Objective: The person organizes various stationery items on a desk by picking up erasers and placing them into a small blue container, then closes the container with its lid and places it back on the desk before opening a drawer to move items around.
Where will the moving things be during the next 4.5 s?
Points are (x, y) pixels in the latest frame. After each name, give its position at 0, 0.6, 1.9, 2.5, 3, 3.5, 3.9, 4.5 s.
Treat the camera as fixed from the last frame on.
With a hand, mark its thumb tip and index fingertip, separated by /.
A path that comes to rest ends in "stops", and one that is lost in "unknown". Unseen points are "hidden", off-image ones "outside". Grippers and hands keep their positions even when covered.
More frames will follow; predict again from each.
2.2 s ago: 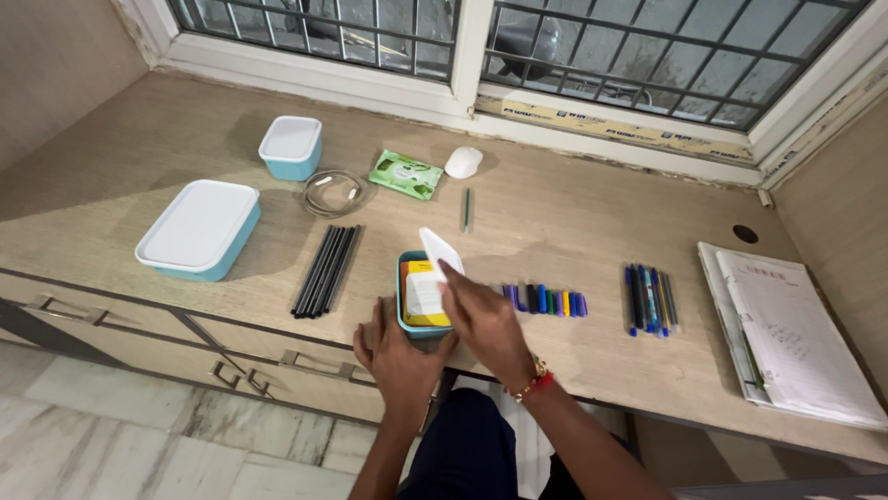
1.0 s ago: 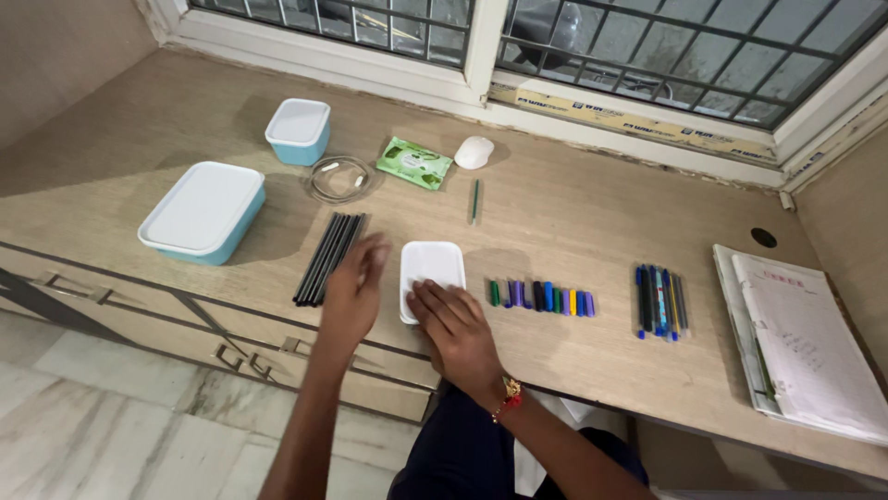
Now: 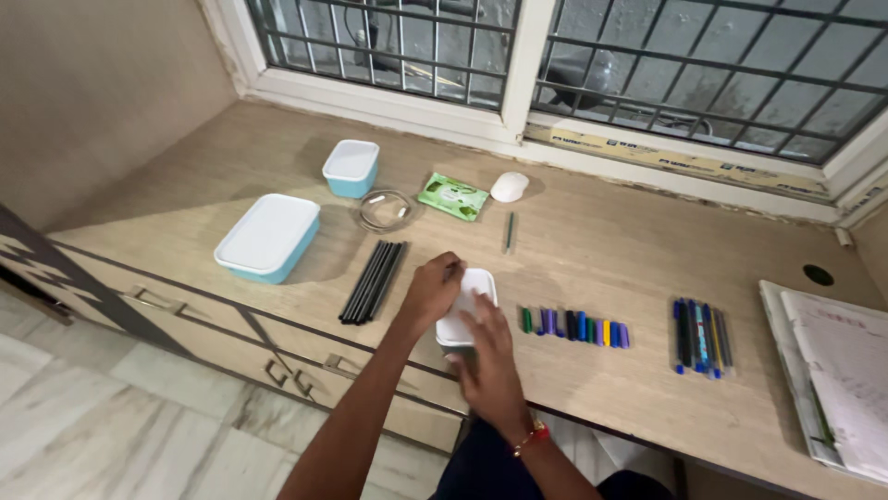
small blue container: (465, 311) (457, 315) (451, 313) (455, 312) (455, 320) (399, 339) (399, 339) (434, 317)
white container lid: (466, 306) (459, 303) (456, 301) (459, 300) (457, 305) (403, 327) (403, 327) (438, 303)
wooden drawer with white interior: (169, 300) (169, 300) (146, 295) (136, 319) (108, 353) (98, 365) (94, 365) (35, 391)
bunch of loose blue and grey pens: hidden hidden hidden (33, 391) (33, 391) (33, 391) (33, 391) (3, 401)
left hand: (466, 263)/(462, 268) (359, 302)/(331, 277) (150, 269)/(122, 306) (131, 318)/(97, 347) (78, 374)/(12, 412) (51, 402)/outside (39, 409)/outside (77, 389)/outside
right hand: (456, 351)/(464, 309) (479, 322)/(485, 295) (473, 313)/(487, 320) (481, 316)/(498, 312) (479, 315)/(497, 310) outside (300, 445)/(301, 402) (447, 307)/(477, 302)

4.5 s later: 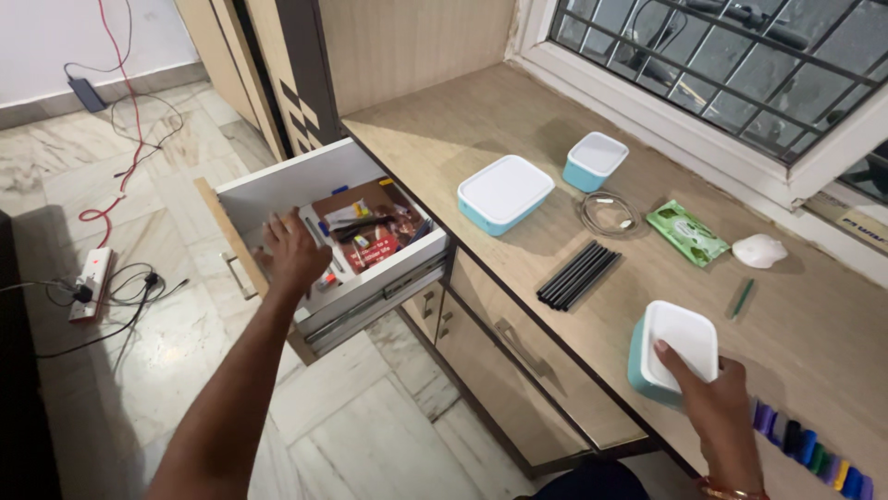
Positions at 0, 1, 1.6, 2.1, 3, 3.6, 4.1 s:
small blue container: (669, 357) (541, 245) (487, 268) (511, 278) (507, 334) (614, 243) (688, 297)
white container lid: (680, 346) (555, 237) (502, 261) (527, 270) (524, 323) (630, 239) (707, 291)
bunch of loose blue and grey pens: (314, 243) (309, 240) (307, 250) (275, 251) (258, 250) (278, 253) hidden
left hand: (323, 252)/(290, 211) (336, 262)/(314, 237) (342, 274)/(325, 264) (313, 283)/(303, 295) (299, 287)/(290, 297) (313, 292)/(300, 304) (306, 273)/(295, 263)
right hand: (661, 349)/(684, 359) (562, 241)/(552, 225) (520, 258)/(496, 249) (548, 275)/(529, 271) (555, 315)/(543, 317) (662, 243)/(642, 239) (733, 306)/(707, 306)

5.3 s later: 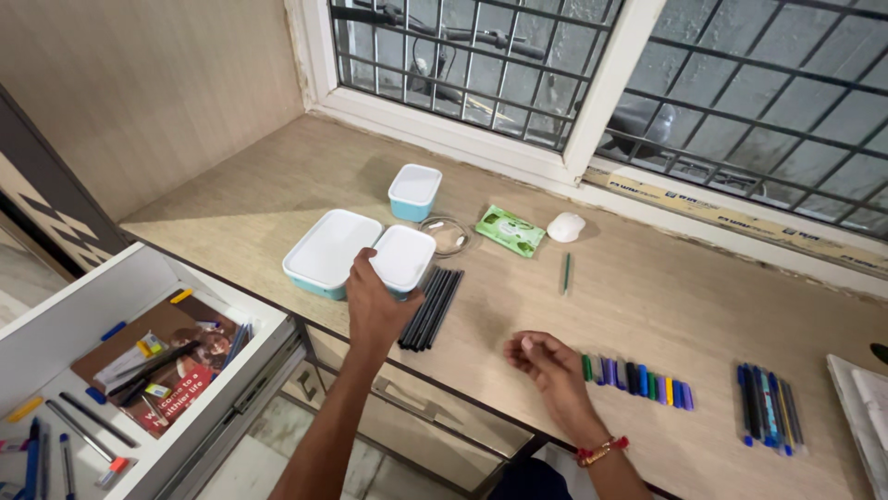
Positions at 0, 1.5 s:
small blue container: (400, 267) (380, 273)
white container lid: (401, 257) (379, 262)
left hand: (418, 291)/(373, 250) (340, 333)/(284, 309)

